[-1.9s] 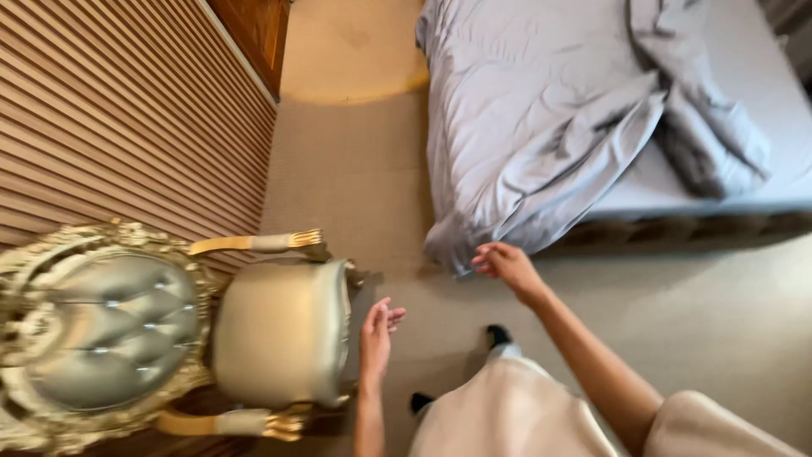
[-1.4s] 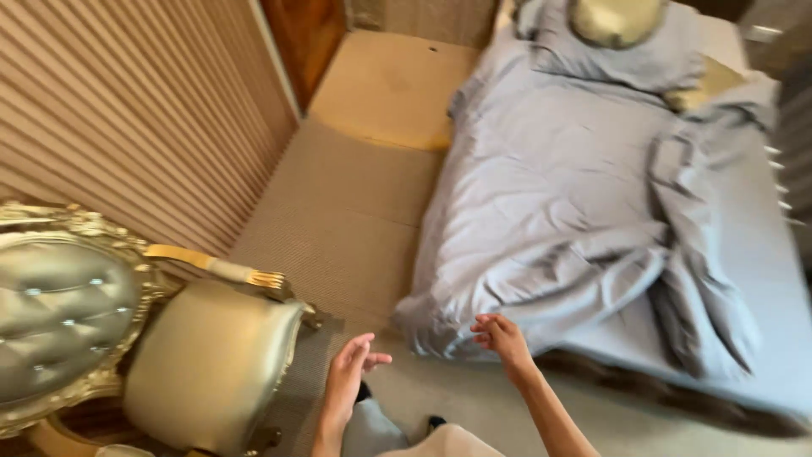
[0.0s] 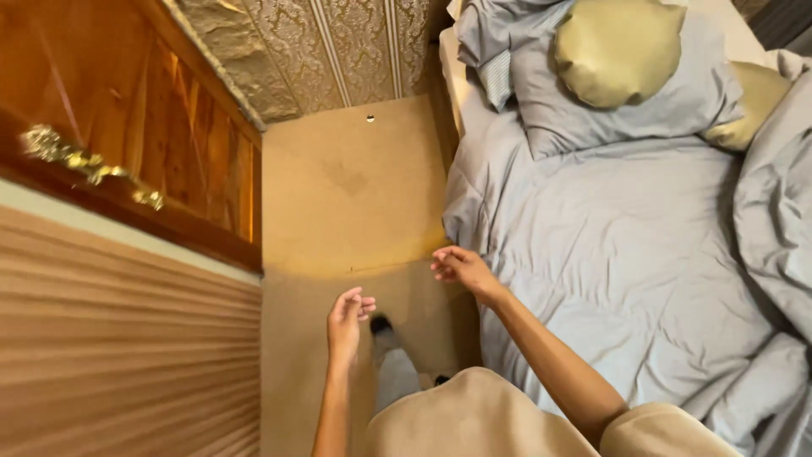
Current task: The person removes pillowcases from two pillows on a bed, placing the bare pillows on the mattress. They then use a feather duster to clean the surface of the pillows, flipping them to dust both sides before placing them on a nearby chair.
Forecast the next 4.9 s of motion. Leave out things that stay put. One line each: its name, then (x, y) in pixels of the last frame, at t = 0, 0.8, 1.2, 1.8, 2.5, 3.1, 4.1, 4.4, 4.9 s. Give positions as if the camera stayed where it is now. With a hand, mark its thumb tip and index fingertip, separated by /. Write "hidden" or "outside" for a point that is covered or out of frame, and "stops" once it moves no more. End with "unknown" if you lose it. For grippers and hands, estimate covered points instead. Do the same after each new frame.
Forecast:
grey pillowcase: (492, 28) (492, 28) (492, 28) (558, 10) outside outside outside outside (627, 7)
left hand: (354, 299)/(359, 290) (420, 67)/(426, 66) (443, 35)/(448, 37) outside outside outside outside outside outside
right hand: (440, 254)/(434, 255) (497, 87)/(491, 91) (518, 6)/(512, 16) outside/(530, 3) outside outside outside outside outside

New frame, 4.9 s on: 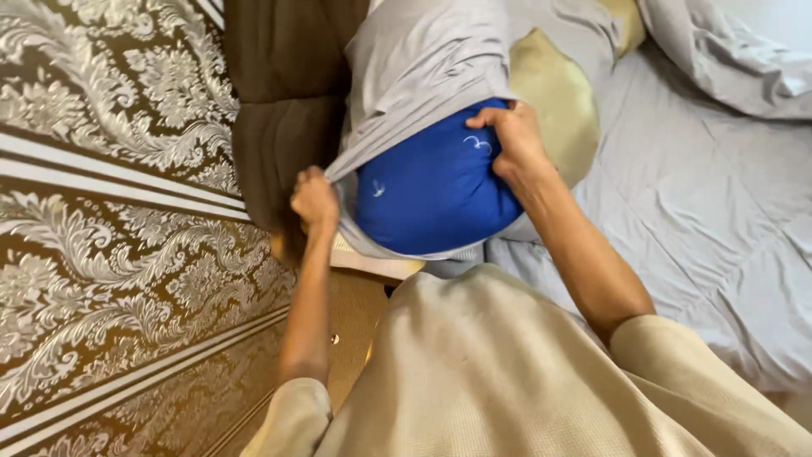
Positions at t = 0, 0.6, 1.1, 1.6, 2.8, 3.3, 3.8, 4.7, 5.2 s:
grey pillowcase: (425, 63) (408, 61) (420, 45) (448, 49) outside (485, 35) (427, 102) (384, 91) (389, 86)
blue nautical print pillow: (431, 184) (438, 168) (498, 125) (484, 168) (573, 140) (596, 200) (543, 182) (497, 189) (501, 164)
left hand: (321, 182)/(320, 177) (368, 197)/(367, 193) (426, 168)/(422, 107) (384, 136)/(387, 125) (502, 90)/(495, 67) (604, 149)/(608, 133) (470, 151)/(457, 132) (381, 109)/(381, 98) (411, 186)/(393, 173)
right hand: (470, 121)/(488, 96) (497, 121)/(513, 114) (459, 131)/(480, 99) (500, 123)/(506, 160) (695, 84)/(662, 79) (643, 123)/(679, 133) (544, 136)/(559, 134) (482, 159)/(504, 171) (542, 99)/(566, 112)

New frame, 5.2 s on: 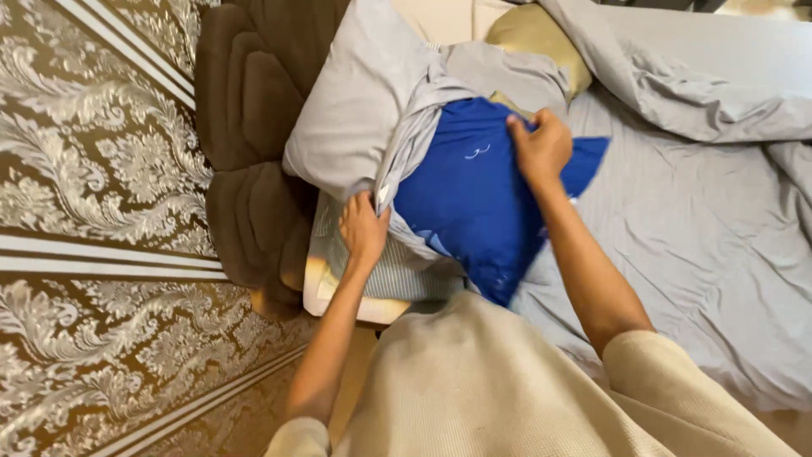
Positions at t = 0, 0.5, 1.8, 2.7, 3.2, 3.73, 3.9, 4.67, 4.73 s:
grey pillowcase: (362, 114) (352, 113) (338, 102) (313, 159) (356, 143) (294, 220) (305, 210) (364, 204) (382, 207)
blue nautical print pillow: (476, 184) (473, 181) (444, 231) (418, 262) (408, 248) (402, 245) (392, 221) (559, 202) (564, 221)
left hand: (390, 208)/(372, 197) (376, 200)/(371, 188) (358, 186)/(358, 168) (389, 186)/(382, 178) (323, 153)/(316, 135) (313, 134)/(315, 131) (276, 156)/(273, 151) (351, 198)/(346, 181) (384, 207)/(381, 186)
right hand: (509, 121)/(533, 132) (409, 225)/(433, 181) (465, 165)/(473, 166) (393, 196)/(405, 188) (393, 238)/(418, 235) (400, 254)/(426, 254) (414, 274)/(444, 274) (585, 211)/(584, 227) (588, 229)/(587, 245)

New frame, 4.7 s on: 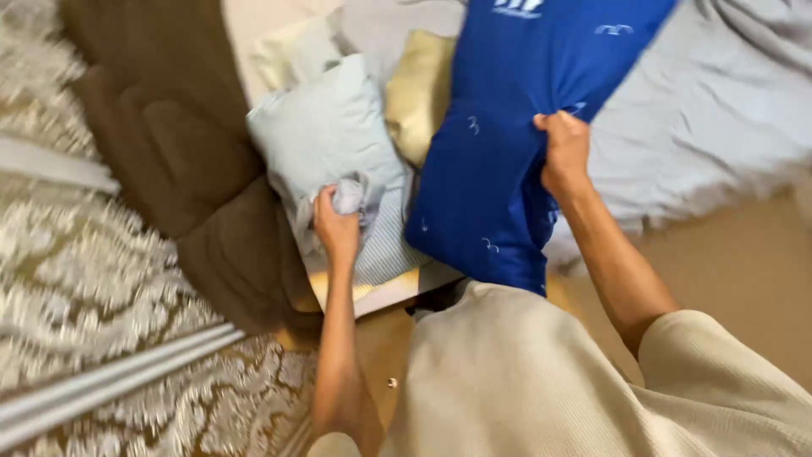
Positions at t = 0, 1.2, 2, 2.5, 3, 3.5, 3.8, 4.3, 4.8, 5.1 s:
grey pillowcase: (345, 206) (633, 117) (680, 77) (690, 119) outside outside outside outside outside outside
blue nautical print pillow: (520, 121) (670, 81) stops
left hand: (347, 205)/(333, 188) (707, 121)/(757, 83) (662, 105)/(673, 86) (645, 47)/(672, 18) outside outside outside outside outside outside
right hand: (540, 117)/(547, 133) (574, 183)/(579, 181) (599, 184)/(603, 185) (645, 185)/(638, 178) (783, 242)/(769, 240) outside outside outside outside outside

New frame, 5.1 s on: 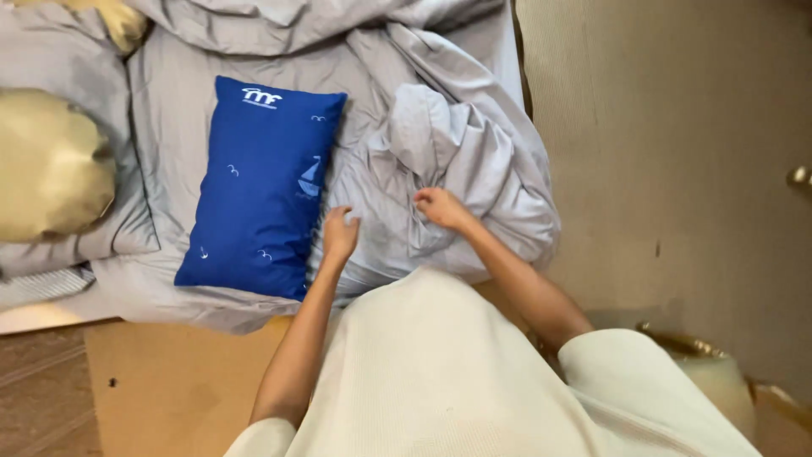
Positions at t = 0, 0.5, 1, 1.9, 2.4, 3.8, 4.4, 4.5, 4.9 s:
striped light blue pillowcase: (44, 286) (44, 286) (44, 286) (44, 286) (44, 286) outside outside outside outside
left hand: (357, 218)/(352, 208) (280, 319)/(277, 310) outside/(126, 454) outside outside outside outside outside outside
right hand: (418, 205)/(414, 202) (324, 280)/(315, 278) (187, 374)/(187, 375) outside outside outside outside outside outside

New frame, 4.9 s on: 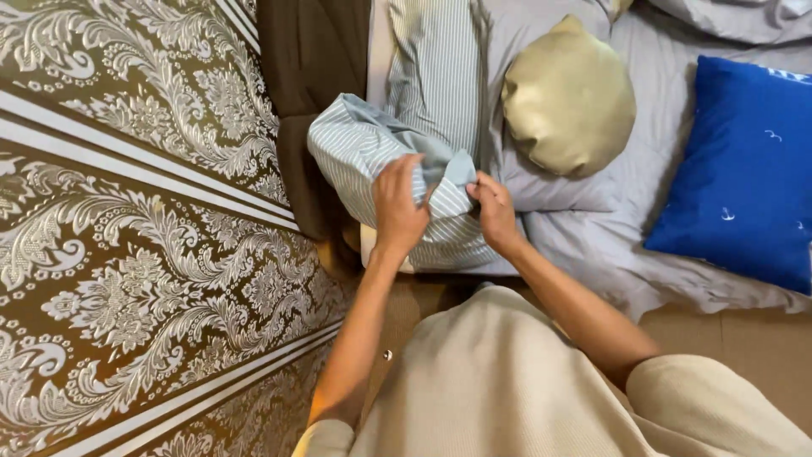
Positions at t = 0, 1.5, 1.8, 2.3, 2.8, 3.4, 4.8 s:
striped light blue pillowcase: (400, 178) (408, 207) (401, 168) (419, 188) (427, 194) (432, 214) (416, 242)
blue nautical print pillow: (400, 184) (404, 191) (395, 154) (408, 164) (444, 159) (456, 166) (436, 196)
left hand: (440, 183)/(425, 153) (396, 202)/(373, 199) (365, 165)/(364, 173) (381, 178)/(377, 181) (393, 160)/(379, 160) (413, 170)/(414, 181) (361, 192)/(361, 191)
right hand: (470, 189)/(464, 192) (461, 140)/(467, 148) (402, 188)/(396, 172) (419, 208)/(421, 199) (493, 210)/(510, 219) (512, 197)/(515, 205) (427, 205)/(453, 195)

